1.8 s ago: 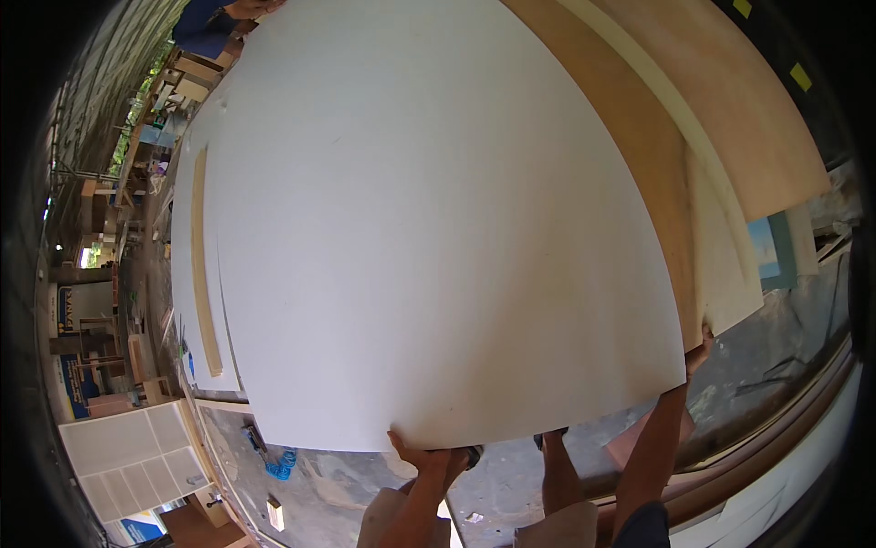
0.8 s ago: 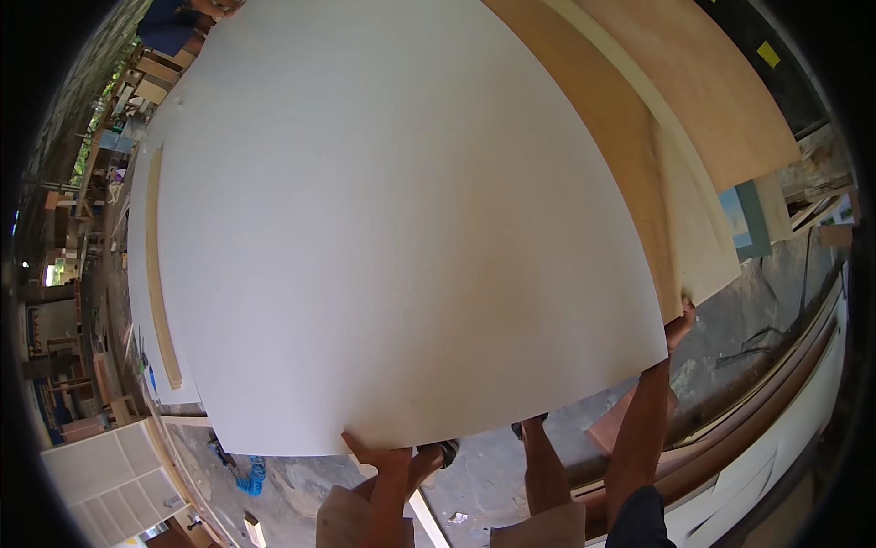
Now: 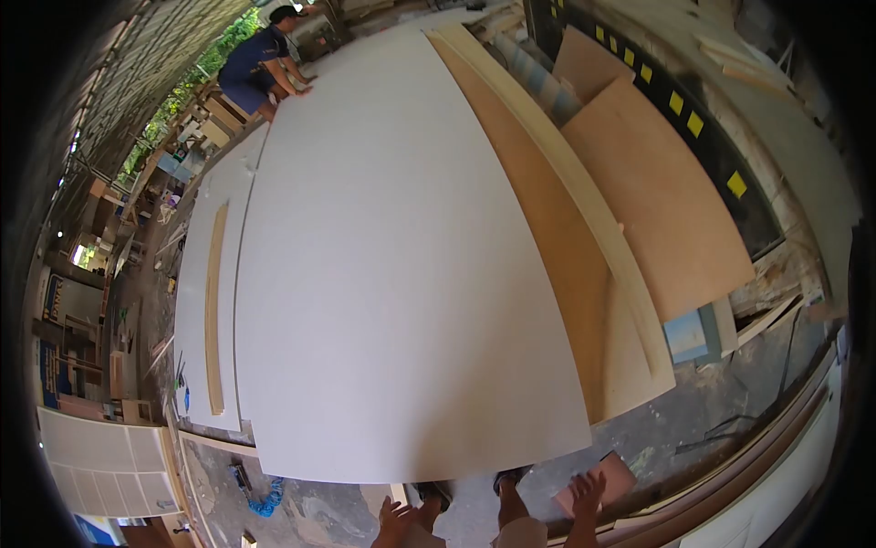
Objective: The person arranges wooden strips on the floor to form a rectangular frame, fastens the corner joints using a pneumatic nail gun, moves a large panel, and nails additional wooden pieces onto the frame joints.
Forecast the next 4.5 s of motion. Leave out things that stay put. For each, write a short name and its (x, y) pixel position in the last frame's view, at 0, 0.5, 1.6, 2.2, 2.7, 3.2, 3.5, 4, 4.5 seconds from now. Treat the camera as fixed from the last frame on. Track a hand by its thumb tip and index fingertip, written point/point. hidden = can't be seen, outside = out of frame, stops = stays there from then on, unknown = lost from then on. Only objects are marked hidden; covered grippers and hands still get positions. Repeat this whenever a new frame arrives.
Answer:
left hand: (381, 497)/(397, 502) (386, 509)/(390, 506) outside outside outside outside outside outside outside
right hand: (604, 475)/(589, 473) (546, 519)/(551, 516) outside outside outside outside outside outside outside

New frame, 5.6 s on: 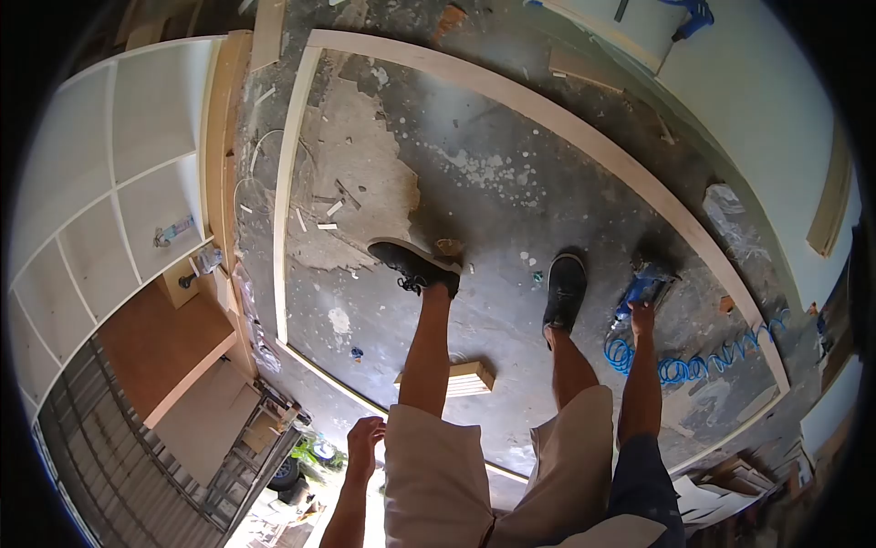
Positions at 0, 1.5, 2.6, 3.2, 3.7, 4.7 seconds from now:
blue pneumatic nail gun: (643, 289) (407, 102) (393, 97) stops
short pale wooden strip: (283, 185) (283, 185) (321, 170) (318, 169) (317, 168) (309, 173)
long pale wooden strip: (623, 164) (623, 164) (623, 164) (447, 69) stops
left hand: (374, 423)/(380, 420) (300, 70)/(291, 67) (323, 49)/(311, 46) (323, 50)/(308, 45) (323, 50)/(305, 47) (326, 50)/(317, 45)
right hand: (631, 297)/(635, 299) (445, 138)/(448, 122) (402, 55)/(404, 29) (373, 60)/(362, 33) (376, 62)/(364, 34) (367, 60)/(362, 35)

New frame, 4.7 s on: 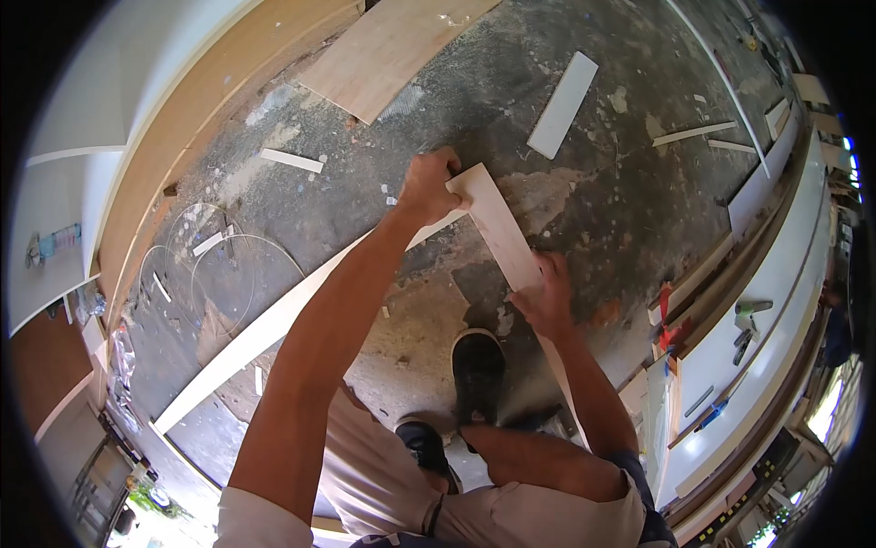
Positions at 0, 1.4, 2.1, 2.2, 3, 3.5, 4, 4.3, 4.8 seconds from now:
blue pneumatic nail gun: (537, 419) (537, 419) (537, 419) (537, 419) (568, 425) (516, 258) (486, 237) stops
short pale wooden strip: (285, 310) (291, 309) (295, 301) (296, 300) (294, 307) (305, 298) (297, 306) stops
long pale wooden strip: (549, 342) (544, 321) (550, 338) stops
right hand: (512, 296)/(534, 253) (513, 294)/(536, 253) (565, 415)/(587, 404) (552, 451)/(566, 445) (561, 452)/(569, 441) (537, 310)/(541, 304) (512, 284)/(517, 282) stops

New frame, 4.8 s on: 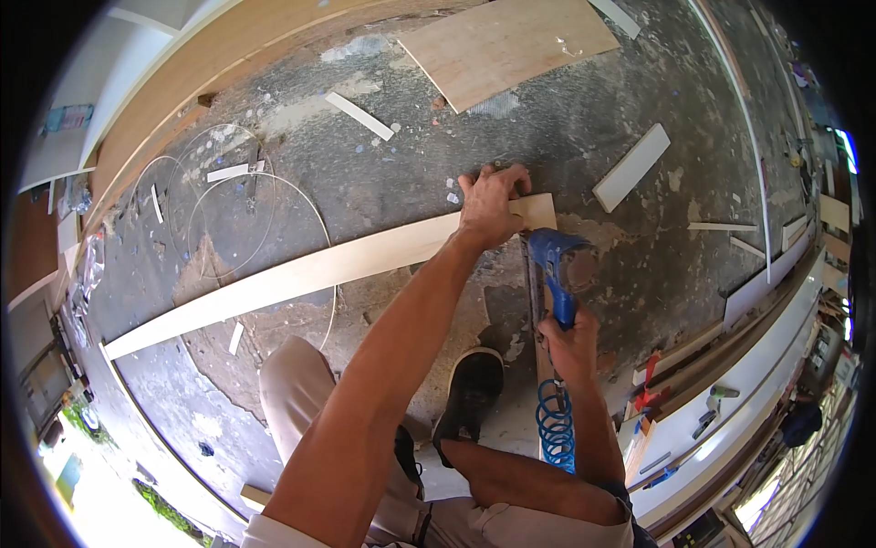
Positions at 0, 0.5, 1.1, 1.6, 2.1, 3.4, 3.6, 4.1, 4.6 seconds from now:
blue pneumatic nail gun: (554, 270) (555, 275) (570, 288) (569, 287) (560, 245) (557, 256) (556, 251) (555, 251) (559, 265)
left hand: (521, 226)/(524, 194) (519, 224)/(524, 193) (520, 222)/(522, 188) (512, 224)/(514, 182) (513, 225)/(501, 175) (513, 224)/(500, 178) (512, 225)/(502, 181) (511, 226)/(508, 189) (507, 225)/(509, 202)
right hand: (546, 320)/(549, 315) (540, 319)/(551, 295) (557, 328)/(558, 310) (554, 326)/(556, 318) (546, 293)/(548, 285) (549, 301)/(554, 299) (548, 299)/(552, 299) (545, 298)/(547, 294) (552, 311)/(556, 309)

